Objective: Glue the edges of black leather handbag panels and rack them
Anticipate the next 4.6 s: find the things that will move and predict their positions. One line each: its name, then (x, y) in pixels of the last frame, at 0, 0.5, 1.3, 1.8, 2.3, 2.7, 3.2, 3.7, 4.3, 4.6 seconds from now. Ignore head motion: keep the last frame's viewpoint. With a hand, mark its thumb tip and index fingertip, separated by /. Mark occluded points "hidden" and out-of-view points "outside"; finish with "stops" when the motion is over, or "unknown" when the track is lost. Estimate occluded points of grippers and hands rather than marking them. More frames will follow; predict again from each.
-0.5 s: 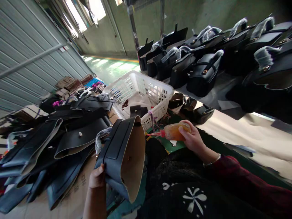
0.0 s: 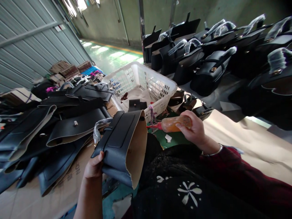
glue squeeze bottle with red nozzle: (173, 124) (172, 125) (174, 128) (174, 126) (171, 132) (172, 140) (177, 138) (175, 150) (175, 146) (175, 156)
right hand: (175, 123)/(179, 118) (174, 123)/(178, 120) (177, 125)/(180, 122) (177, 123)/(180, 120) (174, 129)/(177, 126) (174, 137)/(176, 134) (179, 135)/(182, 131) (178, 145)/(179, 142) (179, 143)/(181, 139) (178, 151)/(179, 147)

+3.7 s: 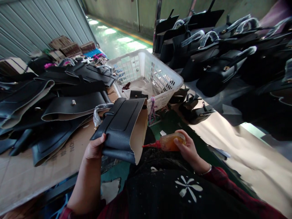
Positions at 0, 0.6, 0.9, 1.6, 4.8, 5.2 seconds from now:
glue squeeze bottle with red nozzle: (170, 142) (171, 138) (169, 147) (169, 137) (163, 146) (152, 146)
black leather handbag with wrapped handle: (123, 128) (122, 128) (123, 128) (123, 127) hidden (115, 134)
right hand: (173, 138)/(175, 135) (175, 136)/(177, 133) (173, 143)/(174, 140) (175, 134)/(176, 132) (166, 136)/(160, 138) (155, 137)/(149, 139)

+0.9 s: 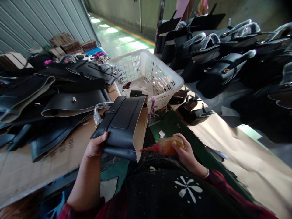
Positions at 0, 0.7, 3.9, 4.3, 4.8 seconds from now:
glue squeeze bottle with red nozzle: (168, 146) (169, 136) (162, 145) (152, 145) (150, 145)
black leather handbag with wrapped handle: (123, 126) (122, 126) hidden (115, 132) (114, 134)
right hand: (172, 142)/(173, 139) (174, 133)/(176, 131) (165, 136)/(159, 137) (155, 136)/(148, 138) (154, 134)/(148, 137)

